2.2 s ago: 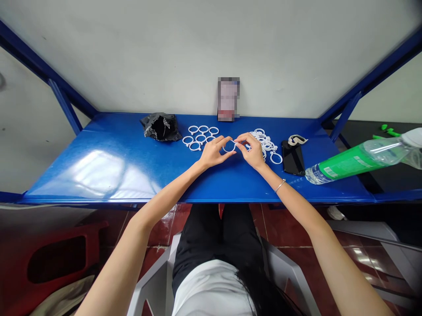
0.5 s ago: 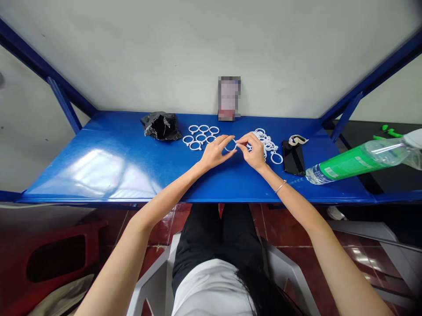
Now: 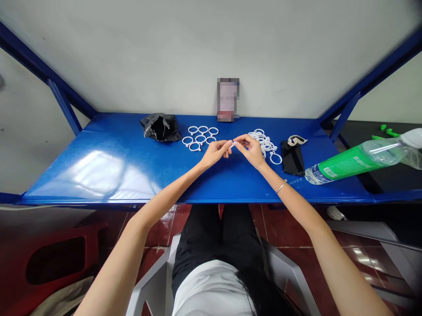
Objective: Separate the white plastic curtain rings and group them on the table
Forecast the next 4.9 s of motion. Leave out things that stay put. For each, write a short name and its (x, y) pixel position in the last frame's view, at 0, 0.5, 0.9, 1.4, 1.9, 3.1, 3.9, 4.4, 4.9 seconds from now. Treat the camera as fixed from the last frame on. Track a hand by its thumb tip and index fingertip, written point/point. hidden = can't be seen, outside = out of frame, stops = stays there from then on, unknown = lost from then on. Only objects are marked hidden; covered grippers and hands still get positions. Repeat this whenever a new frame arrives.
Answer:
left hand: (233, 140)/(234, 150) (228, 134)/(231, 144) (235, 148)/(232, 133) (236, 150)/(233, 135) (236, 151)/(234, 137) stops

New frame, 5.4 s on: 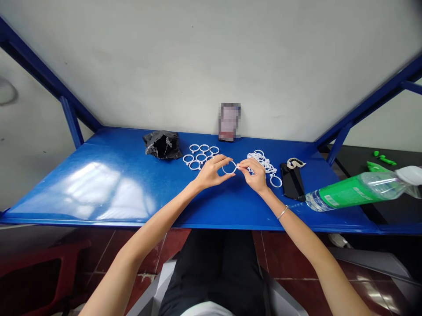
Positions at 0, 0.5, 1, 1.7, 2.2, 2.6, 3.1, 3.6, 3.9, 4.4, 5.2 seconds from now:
left hand: (235, 174)/(234, 162) (234, 173)/(233, 163) (234, 170)/(235, 158) (232, 172)/(232, 170) (231, 172)/(232, 172) (232, 172)/(232, 173) (234, 176)/(235, 164) (238, 175)/(235, 163) (238, 176)/(235, 161) (237, 175)/(233, 164) (233, 157)/(228, 176)
right hand: (239, 166)/(237, 169) (238, 166)/(236, 169) (238, 167)/(236, 168) (235, 172)/(233, 172) (234, 172)/(232, 172) (234, 172)/(232, 173) (238, 170)/(236, 171) (238, 169)/(235, 167) (237, 169)/(235, 167) (236, 169)/(233, 169) (232, 172)/(232, 174)

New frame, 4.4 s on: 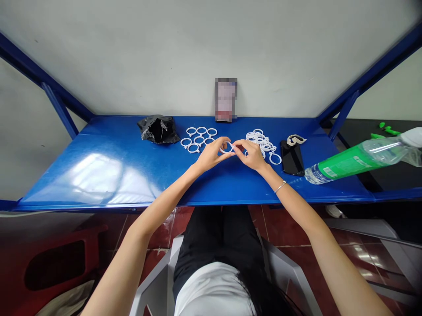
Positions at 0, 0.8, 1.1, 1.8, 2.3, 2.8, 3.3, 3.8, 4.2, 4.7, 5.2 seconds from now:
white plastic curtain ring: (226, 147) (225, 152) (225, 152) (223, 151) (223, 152) (223, 153) (223, 152) (224, 152) (225, 155) (229, 152) (223, 160)
left hand: (235, 153)/(231, 143) (230, 136)/(226, 156) (229, 136)/(225, 156) (232, 155)/(226, 148) (232, 155)/(224, 149) (231, 155)/(224, 152) (231, 154)/(223, 152) (234, 152)/(229, 150) (235, 154)/(230, 152) (239, 158)/(234, 149) (229, 165)/(226, 153)
right hand: (234, 148)/(231, 148) (230, 151)/(231, 154) (231, 152)/(231, 153) (230, 150)/(227, 150) (230, 151)/(227, 150) (231, 152)/(227, 151) (230, 149)/(229, 147) (231, 150)/(230, 149) (233, 151)/(232, 152) (238, 153)/(236, 152) (231, 163)/(230, 162)

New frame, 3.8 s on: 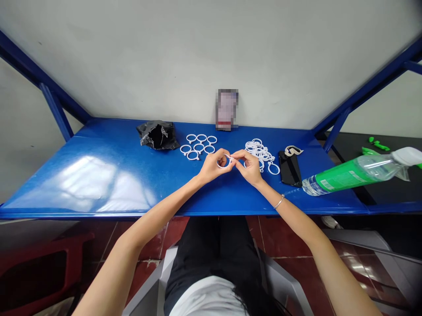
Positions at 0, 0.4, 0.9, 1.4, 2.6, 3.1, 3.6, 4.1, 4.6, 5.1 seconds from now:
white plastic curtain ring: (224, 162) (226, 164) (229, 162) (223, 169) (226, 168) (240, 165) (235, 171) (214, 162) hidden hidden
left hand: (235, 162)/(229, 159) (235, 164)/(230, 161) (240, 168)/(235, 159) (229, 175)/(226, 162) (229, 168)/(231, 163) (236, 171)/(238, 169) (233, 176)/(231, 180) (212, 168)/(211, 171) (221, 163)/(221, 149) (220, 156)/(218, 145)
right hand: (232, 160)/(230, 158) (234, 161)/(232, 162) (239, 163)/(237, 162) (231, 172)/(230, 171) (232, 173)/(228, 167) (241, 169)/(234, 173) (233, 174)/(230, 174) (214, 158)/(212, 153) (231, 140)/(226, 138) (253, 141)/(252, 138)

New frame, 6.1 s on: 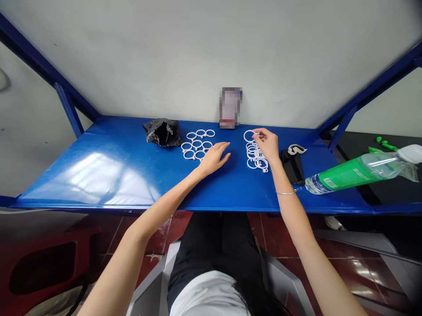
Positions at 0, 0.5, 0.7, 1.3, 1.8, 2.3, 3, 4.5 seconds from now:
white plastic curtain ring: (249, 136) (222, 153) (223, 153) (223, 152) (226, 154) (226, 155) (225, 151) (227, 154)
left hand: (229, 153)/(230, 143) (223, 147)/(226, 143) (224, 145)/(225, 143) (232, 155)/(229, 144) (234, 156)/(230, 152) (234, 155)/(230, 153) (233, 157)/(229, 146) (236, 157)/(232, 150)
right hand: (252, 135)/(249, 133) (223, 153)/(221, 148) (224, 152)/(221, 146) (227, 148)/(229, 149) (230, 150)/(228, 151) stops

